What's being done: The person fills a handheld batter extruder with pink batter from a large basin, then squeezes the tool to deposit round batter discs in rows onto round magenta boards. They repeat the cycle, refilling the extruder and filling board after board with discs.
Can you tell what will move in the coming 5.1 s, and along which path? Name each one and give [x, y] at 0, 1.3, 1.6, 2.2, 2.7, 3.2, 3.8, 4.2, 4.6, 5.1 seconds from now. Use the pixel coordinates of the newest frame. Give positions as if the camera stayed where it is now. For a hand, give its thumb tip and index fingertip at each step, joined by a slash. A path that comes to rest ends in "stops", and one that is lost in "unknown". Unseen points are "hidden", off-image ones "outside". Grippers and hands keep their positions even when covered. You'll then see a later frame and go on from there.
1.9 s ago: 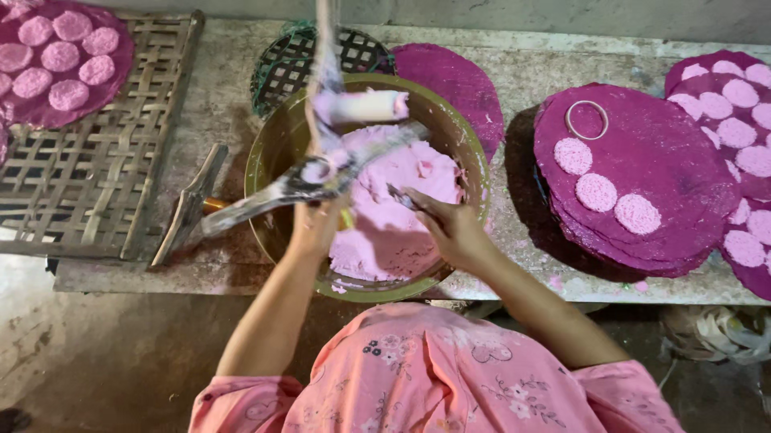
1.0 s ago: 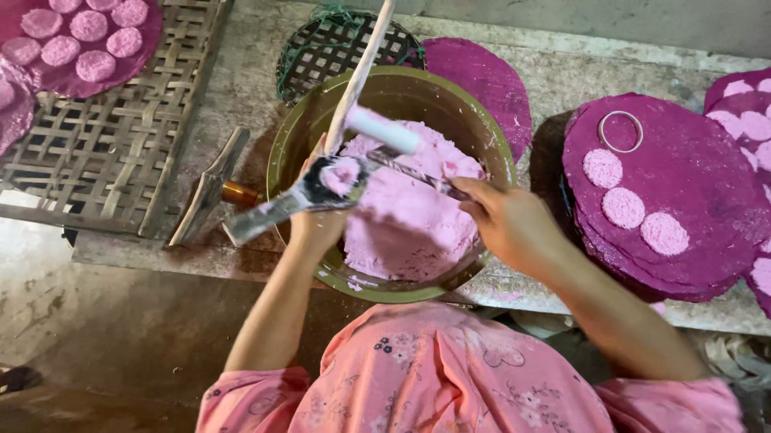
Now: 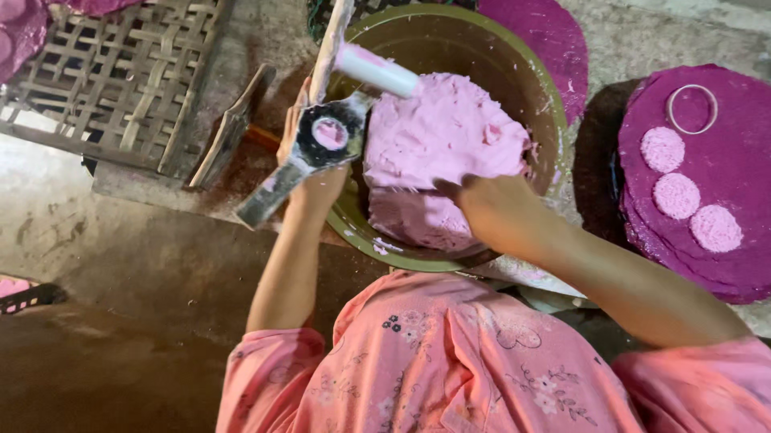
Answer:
metal batter extruder with brass nozzle: [328, 126] [392, 162] [409, 159] [375, 108] [365, 93] [376, 118] [366, 135] [648, 220] outside outside
long flat metal spatula: [443, 189] [510, 182] [496, 186] [447, 185] [482, 172] [526, 144] [429, 194] stops
round magenta board: [717, 178] [717, 178] [717, 178] [717, 178] [717, 178] [717, 178] [717, 178] [717, 178] [717, 178] [677, 177]
left hand: [345, 121]/[325, 93] [402, 173]/[390, 143] [420, 163]/[424, 115] [391, 136]/[368, 74] [377, 124]/[375, 97] [377, 161]/[385, 143] [376, 189]/[386, 161] [589, 249]/[596, 223] [736, 282]/outside [679, 88]/[644, 78]
right hand: [468, 196]/[432, 173] [513, 204]/[495, 184] [455, 194]/[455, 183] [454, 200]/[443, 165] [480, 184]/[472, 157] [525, 161]/[514, 136] [463, 171]/[468, 104] outside outside outside

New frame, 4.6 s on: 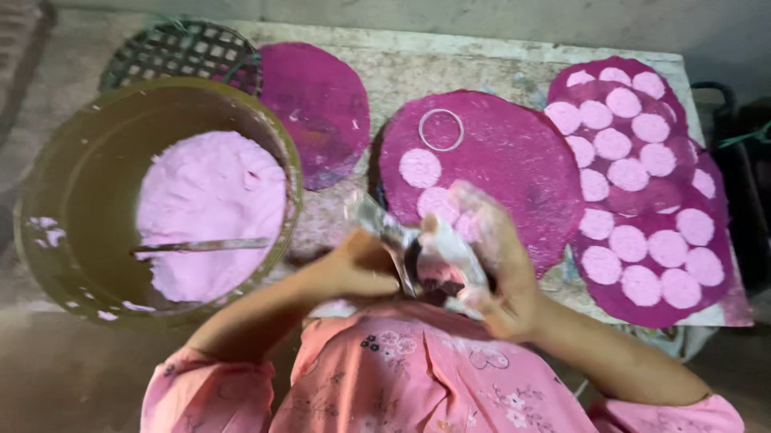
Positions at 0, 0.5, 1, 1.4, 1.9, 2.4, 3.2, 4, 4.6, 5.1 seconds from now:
metal batter extruder with brass nozzle: [428, 255] [556, 205] [579, 186] [564, 177] [461, 223] [441, 166] [430, 161] [443, 156] [520, 131] [521, 136]
thin ring mold: [441, 129] [441, 129] [441, 129] [414, 198] [414, 195] [414, 192] [414, 192] [414, 192] [417, 195] [414, 152]
round magenta board: [479, 183] [467, 190] [473, 175] [471, 160] stops
left hand: [423, 287]/[443, 254] [420, 116]/[404, 110] [408, 203]/[362, 172] [424, 239]/[420, 216] [371, 140]/[423, 104] [354, 118]/[361, 106] [346, 103]/[358, 107] [365, 99]/[381, 103] [419, 231]/[414, 167] [426, 183]/[407, 121]
right hand: [476, 288]/[494, 210] [571, 288]/[530, 244] [576, 258]/[541, 223] [562, 254]/[530, 212] [532, 232]/[489, 257] [491, 168]/[484, 202] [468, 177]/[473, 213] [477, 171]/[480, 196] [571, 166]/[514, 161] [570, 169]/[519, 169]

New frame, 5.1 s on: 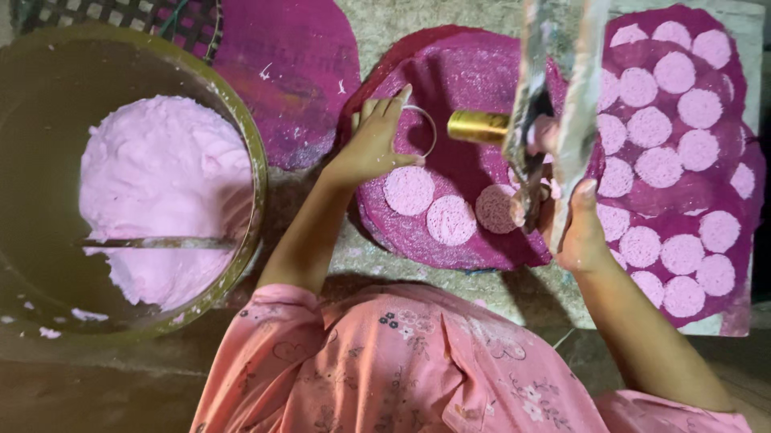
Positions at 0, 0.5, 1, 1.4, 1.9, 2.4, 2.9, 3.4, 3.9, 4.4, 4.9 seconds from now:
metal batter extruder with brass nozzle: [545, 130] [447, 107] [443, 105] [415, 99] [433, 96] [450, 83] [531, 72] [604, 147] [459, 286] [323, 357] [193, 238]
thin ring mold: [410, 132] [409, 135] [409, 135] [409, 135] [409, 135] [409, 135] [408, 132] [425, 104] [450, 87] stops
left hand: [422, 166]/[405, 85] [316, 22]/[364, 39] [336, 38]/[363, 60] [306, 14]/[339, 45] [325, 11]/[361, 35] [365, 50]/[404, 84] [404, 137]/[384, 89] [437, 135]/[411, 50] [450, 344]/[499, 290] [280, 323]/[292, 308] [191, 275]/[205, 266]
right hand: [600, 187]/[535, 167] [492, 114]/[498, 167] [481, 115]/[494, 146] [455, 117]/[460, 138] [470, 109]/[477, 127] [487, 106]/[487, 135] [557, 116]/[520, 138] [611, 204]/[569, 191] [518, 334]/[539, 286] outside/[436, 388] [214, 189]/[167, 185]

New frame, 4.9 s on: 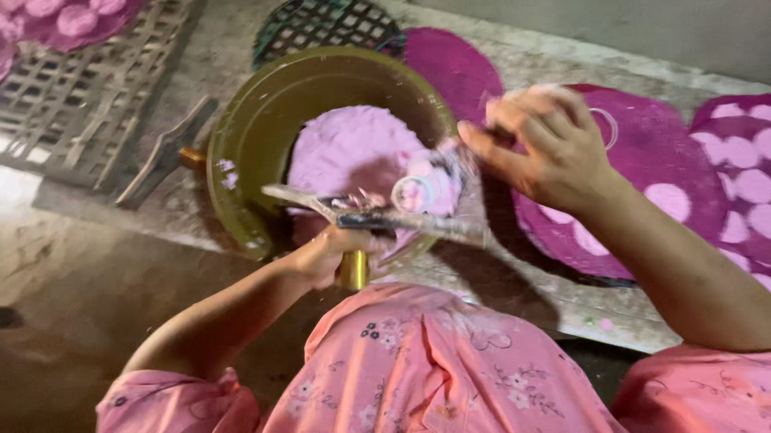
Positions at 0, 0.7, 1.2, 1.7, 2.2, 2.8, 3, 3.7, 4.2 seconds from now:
metal batter extruder with brass nozzle: [373, 219] [249, 202] [249, 196] [311, 193] [337, 189] [321, 157] [317, 150] [307, 180] [288, 163]
long flat metal spatula: [337, 207] [334, 211] [360, 232] [439, 205] [391, 204] [412, 182] [386, 197] [425, 187] [398, 175]
left hand: [367, 250]/[374, 246] [277, 195]/[247, 167] [280, 193]/[253, 164] [328, 209]/[305, 159] [344, 201]/[338, 184] [326, 169]/[307, 123] [331, 150]/[285, 98] [326, 193]/[310, 151] [316, 173]/[294, 138]
right hand: [491, 153]/[480, 139] [373, 215]/[361, 199] [381, 253]/[368, 237] [456, 203]/[445, 199] [426, 223]/[397, 200] [417, 201]/[411, 182] [395, 217]/[390, 195] [434, 209]/[421, 196] [411, 201]/[396, 175]

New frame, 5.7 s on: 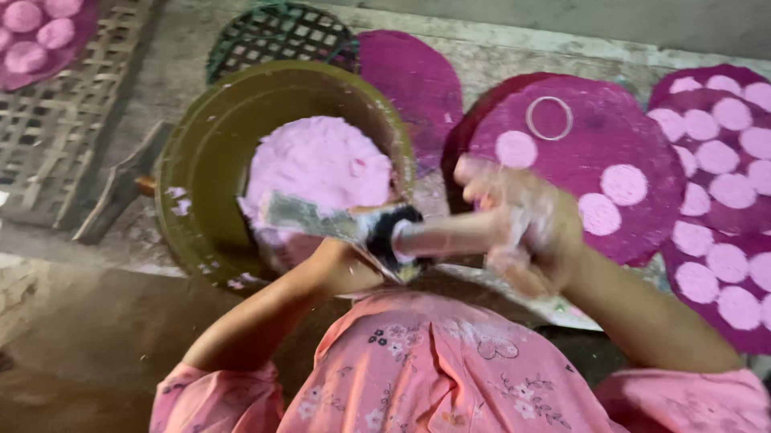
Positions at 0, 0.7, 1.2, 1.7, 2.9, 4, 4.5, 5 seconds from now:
metal batter extruder with brass nozzle: [416, 235] [593, 202] [715, 207] [686, 170] [554, 151] [565, 150] [553, 140] [707, 145]
thin ring mold: [549, 118] [549, 118] [549, 118] [532, 172] [528, 181] stops
round magenta board: [576, 168] [576, 168] [549, 178] [584, 170] stops
left hand: [424, 268]/[419, 233] [553, 196]/[567, 157] [504, 121]/[481, 118] [514, 217]/[509, 181] [477, 91]/[490, 90] [491, 92]/[504, 97] [482, 70]/[504, 78] [512, 216]/[527, 155]
right hand: [490, 249]/[470, 165] [649, 284]/[593, 240] [698, 271]/[674, 227] [682, 245]/[661, 193] [602, 176]/[596, 224] [605, 172]/[606, 208] [591, 164]/[571, 182] [755, 190]/[679, 172]

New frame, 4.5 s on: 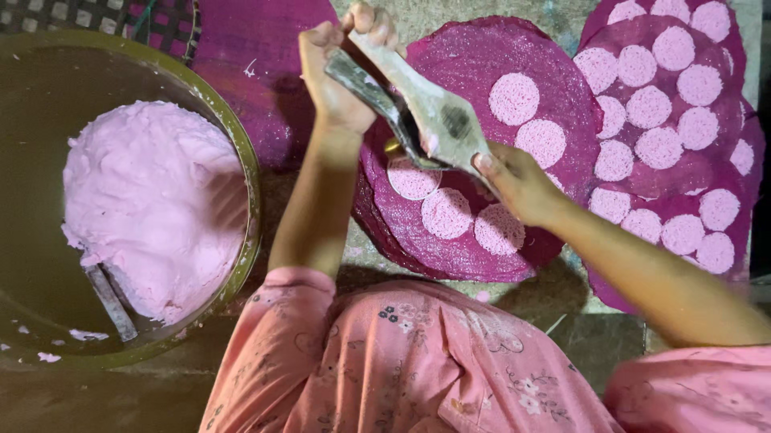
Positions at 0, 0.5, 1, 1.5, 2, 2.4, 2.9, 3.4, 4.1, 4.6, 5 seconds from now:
metal batter extruder with brass nozzle: [436, 123] [611, 131] [685, 196] [543, 180] [515, 160] [515, 138] [523, 138] [538, 132] [617, 133] [649, 165] [539, 197]
thin ring mold: [414, 172] [416, 172] [487, 168] [493, 174] [499, 180] [499, 180] [499, 180] [499, 180] [499, 180] [502, 176] hidden
left hand: [328, 28]/[359, 39] [408, 205]/[420, 130] [472, 198]/[502, 125] [435, 66]/[495, 97] [413, 84]/[442, 111] [420, 50]/[446, 83] [434, 53]/[458, 83] [443, 53]/[503, 72] [471, 188]/[497, 118] [482, 204]/[498, 122] [493, 220]/[513, 147]
right hand: [482, 153]/[470, 164] [651, 199]/[581, 160] [717, 269]/[649, 222] [595, 199]/[564, 234] [560, 177]/[560, 216] [554, 163]/[556, 180] [571, 163]/[569, 182] [583, 155]/[579, 180] [646, 183]/[591, 202] [665, 222]/[606, 220] [572, 269]/[575, 246]

